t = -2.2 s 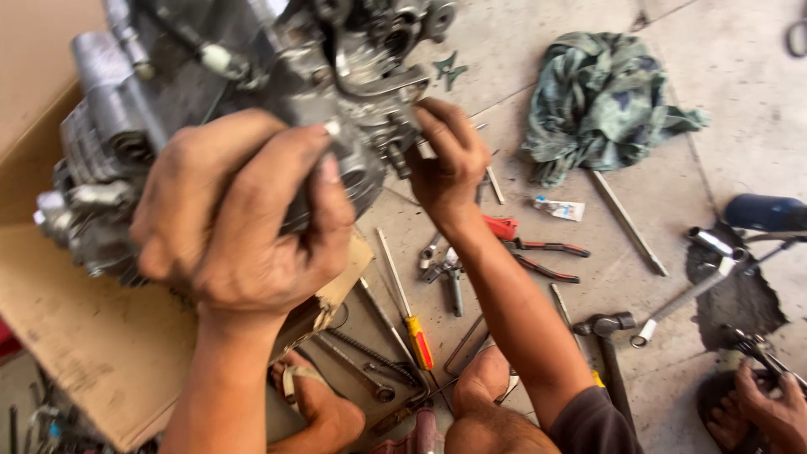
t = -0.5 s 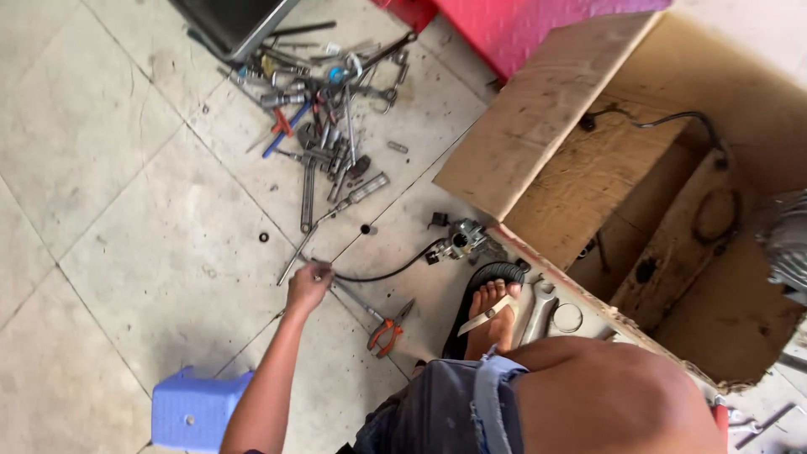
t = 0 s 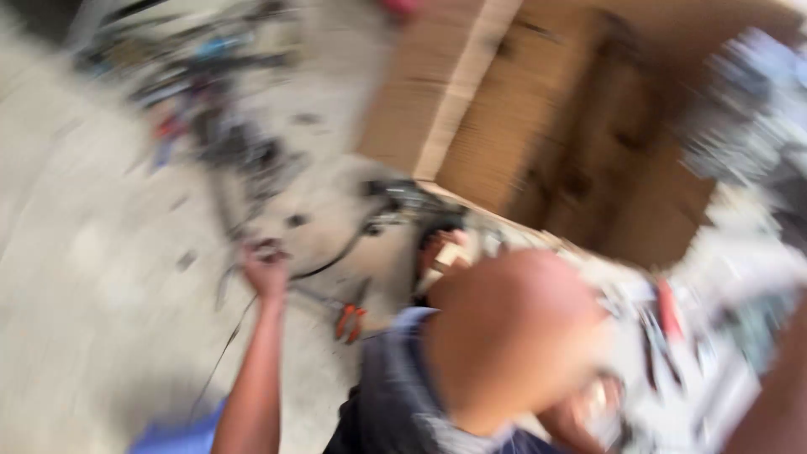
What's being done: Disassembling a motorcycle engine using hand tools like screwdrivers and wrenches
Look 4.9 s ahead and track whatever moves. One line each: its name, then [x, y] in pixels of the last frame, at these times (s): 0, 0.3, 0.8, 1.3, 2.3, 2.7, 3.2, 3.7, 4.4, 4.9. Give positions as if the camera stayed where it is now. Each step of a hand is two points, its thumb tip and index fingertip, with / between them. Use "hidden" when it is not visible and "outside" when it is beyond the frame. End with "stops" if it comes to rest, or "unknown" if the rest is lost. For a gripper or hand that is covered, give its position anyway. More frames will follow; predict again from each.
open cardboard box: [567, 132] [567, 132] [567, 132] [567, 132] [594, 90] [578, 79] stops
L-shaped steel socket wrench: [542, 307] [542, 307] [544, 307] [596, 342] [568, 289] [556, 265] [585, 286] outside [694, 406] [676, 369]
right hand: [794, 154]/[775, 150] [622, 300]/[619, 303] [539, 311]/[535, 323] [588, 349]/[586, 336] [556, 285]/[555, 293] [576, 258]/[567, 255] [619, 288]/[593, 291] outside [662, 431]/[650, 419] unknown

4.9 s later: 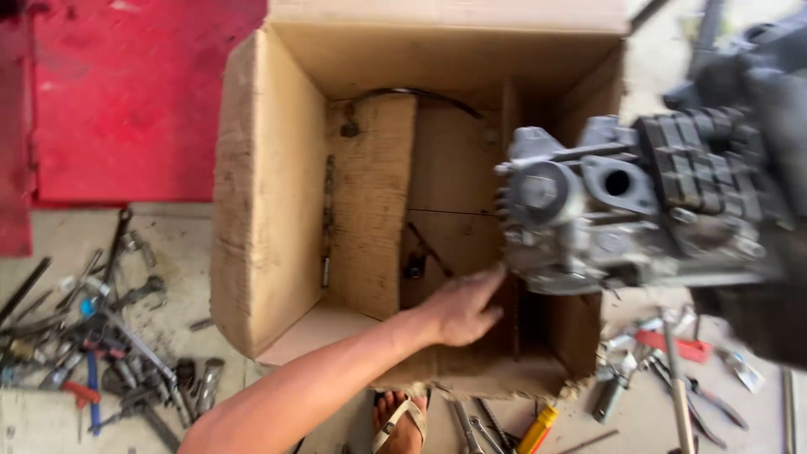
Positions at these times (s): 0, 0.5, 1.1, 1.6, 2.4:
open cardboard box: [410, 208] [426, 201] [426, 201] [569, 322] [607, 326]
L-shaped steel socket wrench: [712, 431] [678, 388] outside outside outside
left hand: [500, 304]/[500, 269] [402, 279]/[391, 278] [435, 317]/[439, 277] [587, 397]/[613, 373] [604, 383]/[611, 375]

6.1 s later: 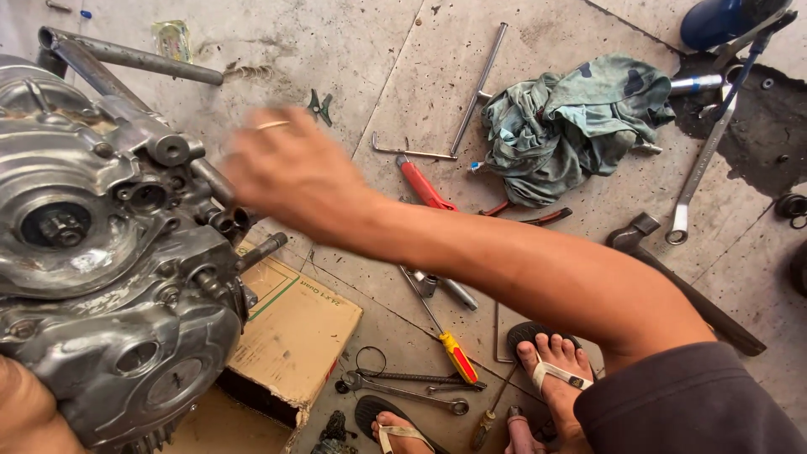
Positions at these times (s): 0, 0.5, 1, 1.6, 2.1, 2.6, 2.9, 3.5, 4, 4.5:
dark metal pipe crank handle: [258, 208] [291, 204] [291, 195] [287, 202] [286, 199] [297, 195] [294, 196] [304, 189] [290, 196] [292, 193]
right hand: [247, 163]/[261, 163] [267, 179]/[267, 169] [263, 227]/[290, 223] [262, 190]/[268, 184] [260, 178]/[264, 164] [257, 233]/[272, 230] [265, 171]/[271, 161] [255, 205]/[290, 186] [239, 166]/[244, 159] [241, 190]/[258, 161]

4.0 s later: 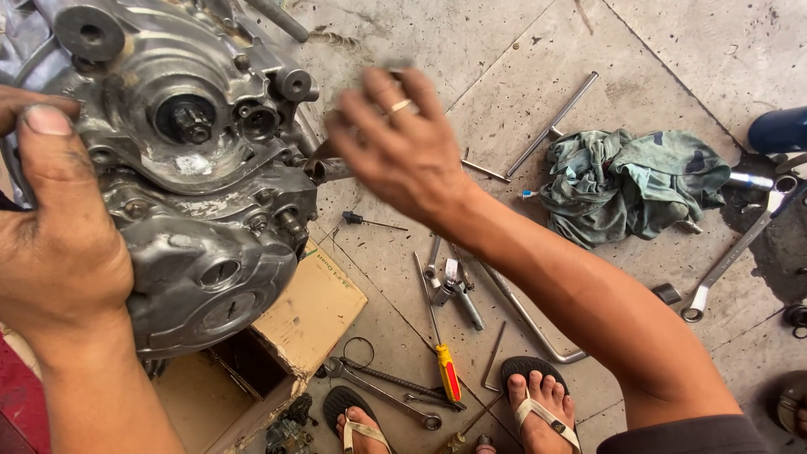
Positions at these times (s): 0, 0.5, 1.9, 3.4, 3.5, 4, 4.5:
dark metal pipe crank handle: [351, 164] [354, 162] [363, 170] [356, 123] [322, 102] [348, 118] [309, 101]
left hand: [39, 114]/[69, 111] [31, 111]/[66, 109] [59, 100]/[75, 104] [55, 103]/[71, 106] [55, 104]/[71, 104] [55, 98]/[73, 101] [53, 96]/[75, 100]
right hand: [341, 117]/[349, 112] [333, 141]/[358, 118] [332, 180]/[349, 188] [335, 120]/[350, 120] [322, 111]/[332, 111] [340, 137]/[357, 139] [324, 114]/[323, 108]

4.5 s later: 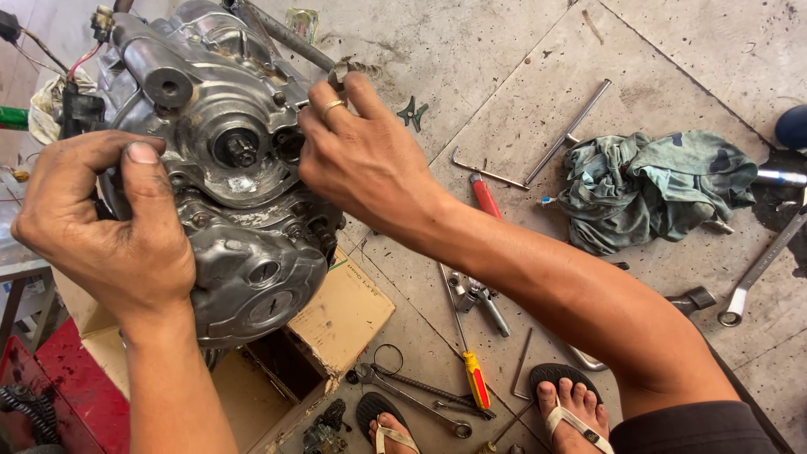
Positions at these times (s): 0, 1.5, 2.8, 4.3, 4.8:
dark metal pipe crank handle: [334, 132] [378, 182] [381, 143] [341, 138] [378, 171]
left hand: [143, 147]/[156, 148] [143, 145]/[155, 146] [139, 153]/[153, 146] [139, 144]/[149, 146] [141, 135]/[145, 134]
right hand: [346, 143]/[346, 138] [364, 171]/[383, 147] [371, 146]/[375, 137] [359, 129]/[343, 122] [373, 166]/[399, 160]

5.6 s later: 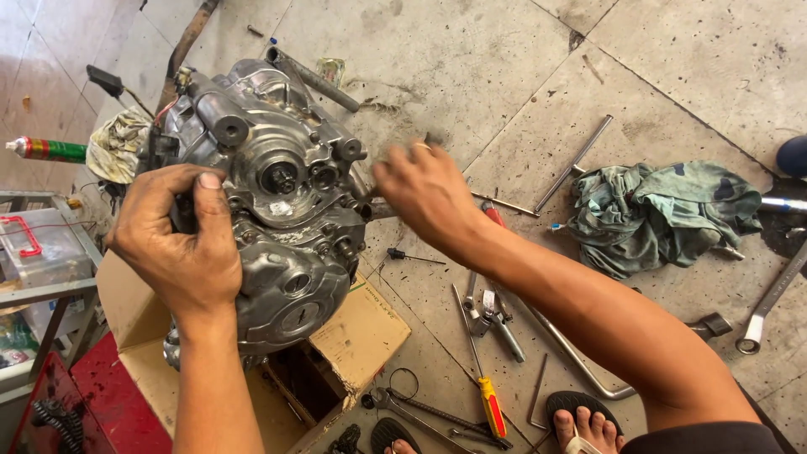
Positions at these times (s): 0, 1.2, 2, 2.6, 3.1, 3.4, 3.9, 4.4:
dark metal pipe crank handle: [397, 204] [399, 207] [411, 207] [394, 170] [368, 168] [393, 206] [381, 159] [374, 163]
left hand: [211, 177]/[213, 176] [195, 185]/[213, 186] [205, 188]/[226, 164] [193, 184]/[209, 181] [192, 189]/[209, 179] [194, 183]/[211, 182] [199, 176]/[209, 175] [201, 175]/[211, 174]
right hand: [394, 184]/[390, 177] [384, 210]/[405, 192] [383, 221]/[400, 235] [390, 178]/[391, 172] [371, 160]/[368, 155] [391, 197]/[391, 185] [390, 160]/[396, 155] [379, 173]/[377, 162]

